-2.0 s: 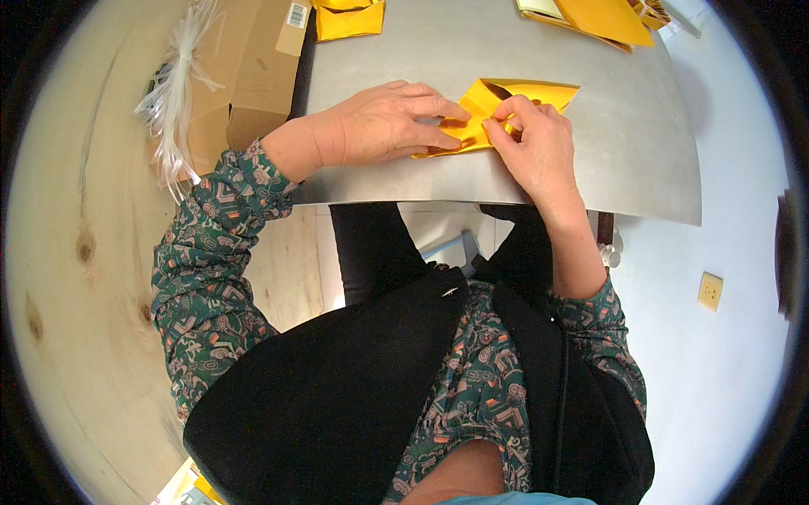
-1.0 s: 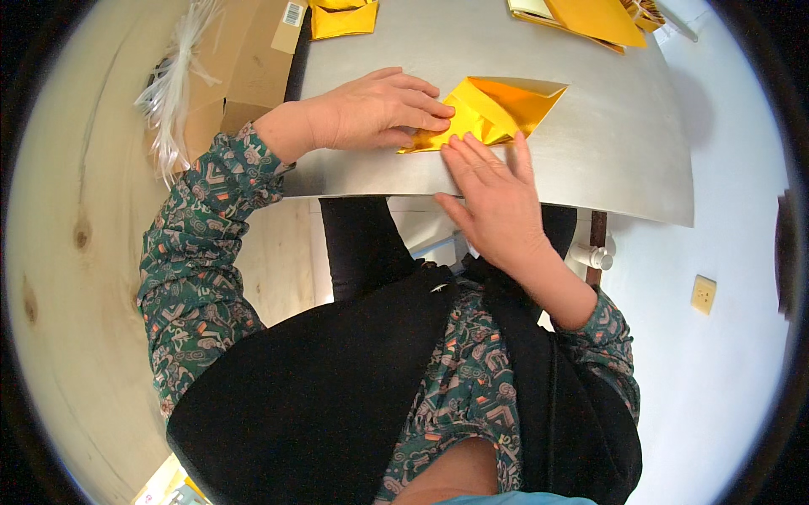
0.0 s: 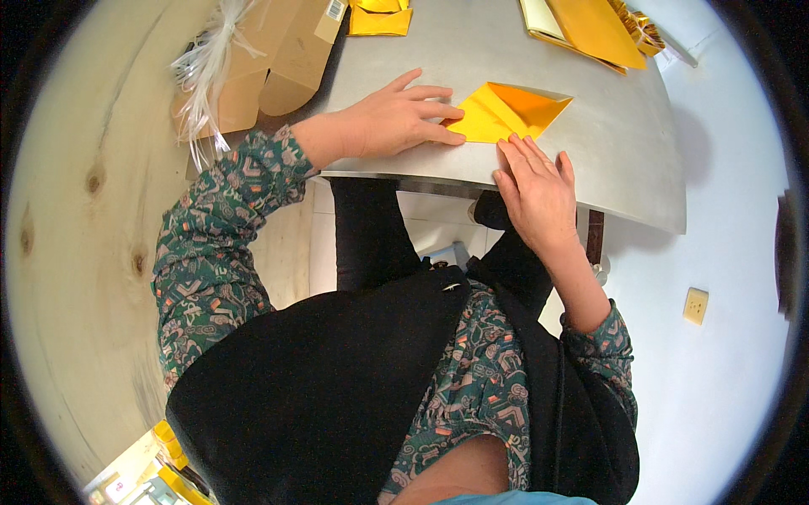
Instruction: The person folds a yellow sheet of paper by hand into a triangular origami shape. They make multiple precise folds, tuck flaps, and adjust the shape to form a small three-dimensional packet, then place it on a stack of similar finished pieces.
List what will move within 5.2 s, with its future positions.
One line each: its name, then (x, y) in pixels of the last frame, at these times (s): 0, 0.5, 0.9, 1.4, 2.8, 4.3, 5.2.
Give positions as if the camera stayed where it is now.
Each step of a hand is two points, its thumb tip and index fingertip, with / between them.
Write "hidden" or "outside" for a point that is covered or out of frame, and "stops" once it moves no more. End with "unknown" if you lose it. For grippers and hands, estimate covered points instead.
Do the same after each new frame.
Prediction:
folded gold-yellow paper sheet: (501, 114) (501, 103) (492, 100) (464, 131) (496, 113) (488, 121) (504, 141)
left hand: (426, 133)/(457, 139) (387, 116)/(409, 115) (451, 147)/(464, 117) (411, 158)/(424, 136) (479, 141)/(480, 102) (427, 148)/(425, 106) (419, 121)/(424, 104)
right hand: (502, 174)/(508, 144) (493, 161)/(506, 131) (483, 159)/(497, 133) (477, 183)/(501, 132) (489, 168)/(500, 136) (507, 112)/(507, 91) (522, 137)/(518, 111)

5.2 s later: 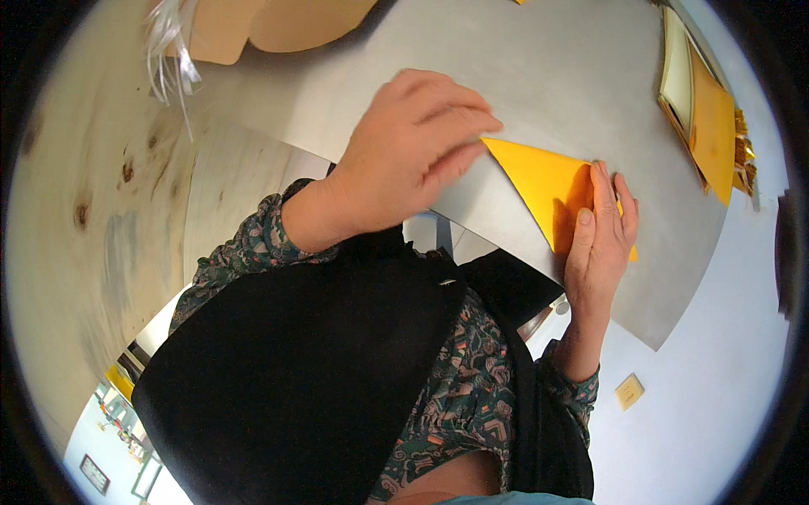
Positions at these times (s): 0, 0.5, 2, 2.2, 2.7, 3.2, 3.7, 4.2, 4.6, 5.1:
folded gold-yellow paper sheet: (561, 196) (568, 198) (575, 192) (576, 196) (575, 195) (570, 184) (574, 189) stops
left hand: (479, 148)/(495, 125) (511, 188)/(533, 165) (516, 270)/(541, 221) stops
right hand: (586, 206)/(592, 168) (569, 249)/(585, 210) (578, 180)/(611, 150) unknown

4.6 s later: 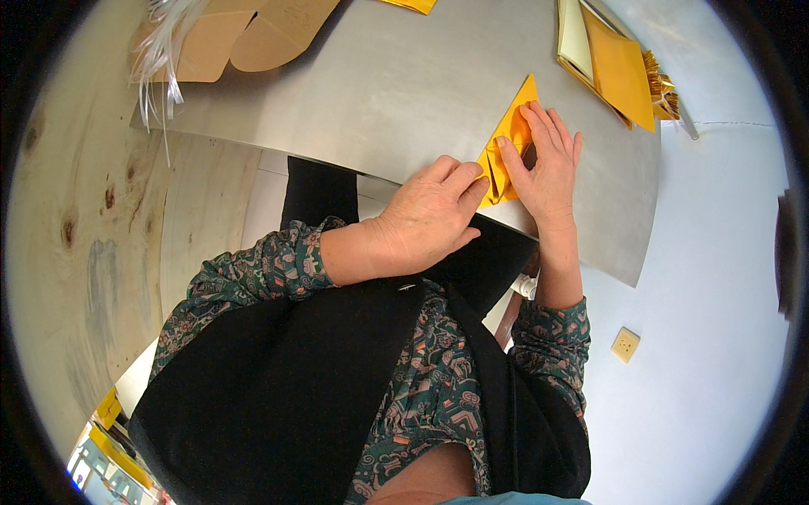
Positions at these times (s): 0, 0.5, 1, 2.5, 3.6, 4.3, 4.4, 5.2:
folded gold-yellow paper sheet: (503, 145) (502, 145) (502, 144) (493, 153) (488, 141) (499, 132) (500, 130) (509, 130)

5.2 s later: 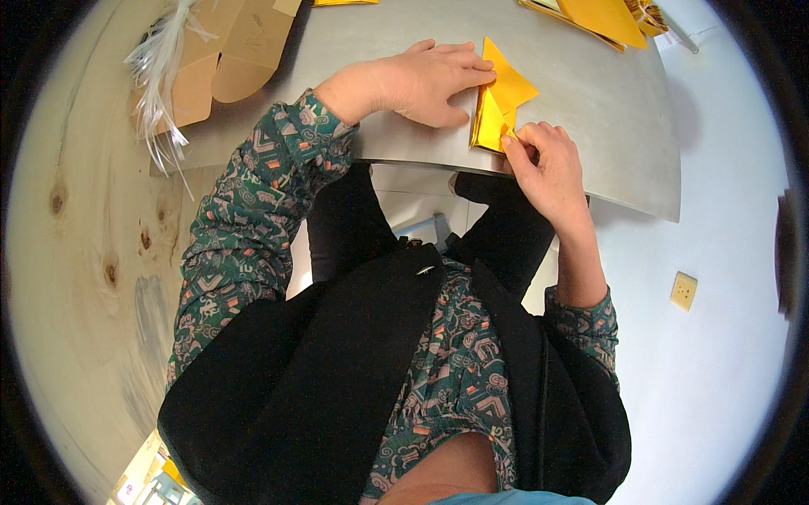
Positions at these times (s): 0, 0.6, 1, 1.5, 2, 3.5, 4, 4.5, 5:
left hand: (461, 109)/(487, 71) (477, 110)/(487, 71) (475, 110)/(487, 73) (473, 113)/(485, 79) (473, 118)/(489, 79) (479, 107)/(493, 73) stops
right hand: (507, 142)/(522, 154) (506, 139)/(524, 153) (505, 143)/(521, 151) (488, 168)/(483, 138) (493, 174)/(480, 148) (497, 213)/(495, 187) (485, 195)/(485, 153) (479, 201)/(484, 151) (484, 196)/(482, 151)

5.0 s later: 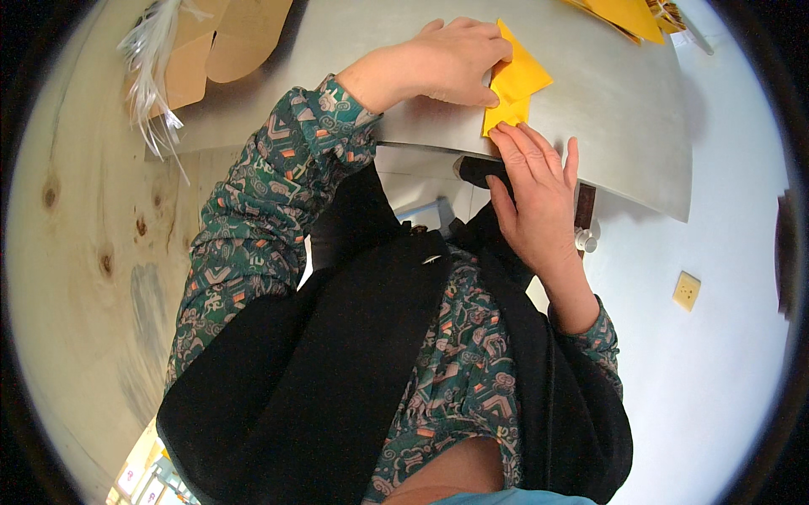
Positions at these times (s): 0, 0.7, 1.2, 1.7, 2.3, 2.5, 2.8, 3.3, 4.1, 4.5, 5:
folded gold-yellow paper sheet: (513, 85) (511, 85) (505, 86) (506, 89) (530, 134) (540, 126) (537, 116) (540, 116) (535, 101) (572, 98) (533, 183)
left hand: (487, 92)/(499, 57) (483, 88)/(495, 56) (475, 83)/(493, 48) (478, 88)/(498, 50) (505, 150)/(501, 90) (525, 152)/(523, 126) (524, 143)/(517, 139) (524, 123)/(525, 140) (509, 111)/(513, 122) (520, 150)/(526, 114) (489, 181)/(504, 165)
right hand: (499, 181)/(499, 135) (495, 180)/(494, 136) (468, 191)/(486, 135) (496, 194)/(508, 162) (531, 181)/(525, 163) (548, 184)/(542, 164) (563, 184)/(595, 154) (537, 177)/(554, 179) (518, 172)/(527, 168) (519, 155)/(526, 151) (582, 203)/(591, 165)

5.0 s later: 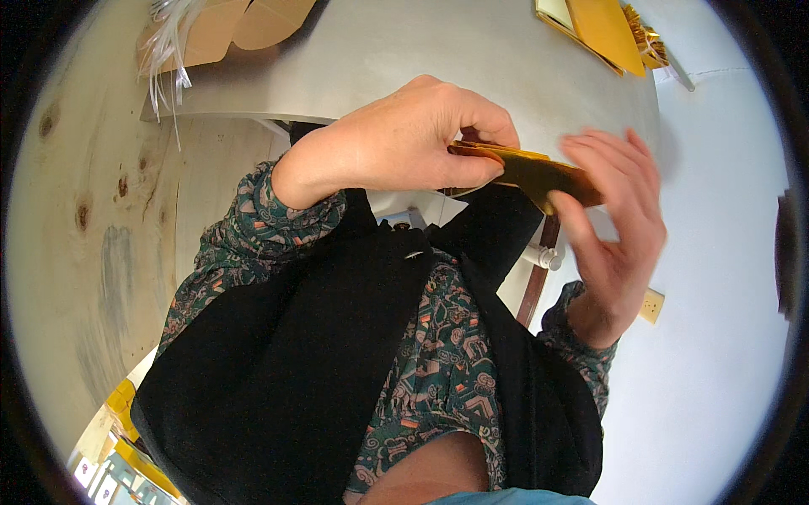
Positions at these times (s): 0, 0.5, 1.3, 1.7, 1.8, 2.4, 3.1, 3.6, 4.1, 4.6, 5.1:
folded gold-yellow paper sheet: (531, 172) (532, 169) (529, 174) (533, 177) (531, 176) (527, 151) (527, 149) (532, 154) (520, 165) (513, 178) (512, 176)
left hand: (491, 167)/(504, 156) (507, 156)/(511, 142) (514, 168)/(498, 153) (517, 166)/(507, 151) (515, 164)/(504, 150) (492, 109)/(490, 149) (498, 141)/(481, 155) (492, 145)/(471, 156) (506, 142)/(476, 148) (498, 157)/(471, 168) (499, 148)/(458, 161)
right hand: (572, 192)/(583, 156) (542, 181)/(543, 154) (533, 172)/(536, 152) (534, 173)/(537, 160) (534, 168)/(536, 155) (544, 133)/(534, 129) (545, 133)/(536, 129) (544, 142)/(536, 141) (535, 153)/(528, 149) (529, 169)/(525, 161) (529, 164)/(526, 158)

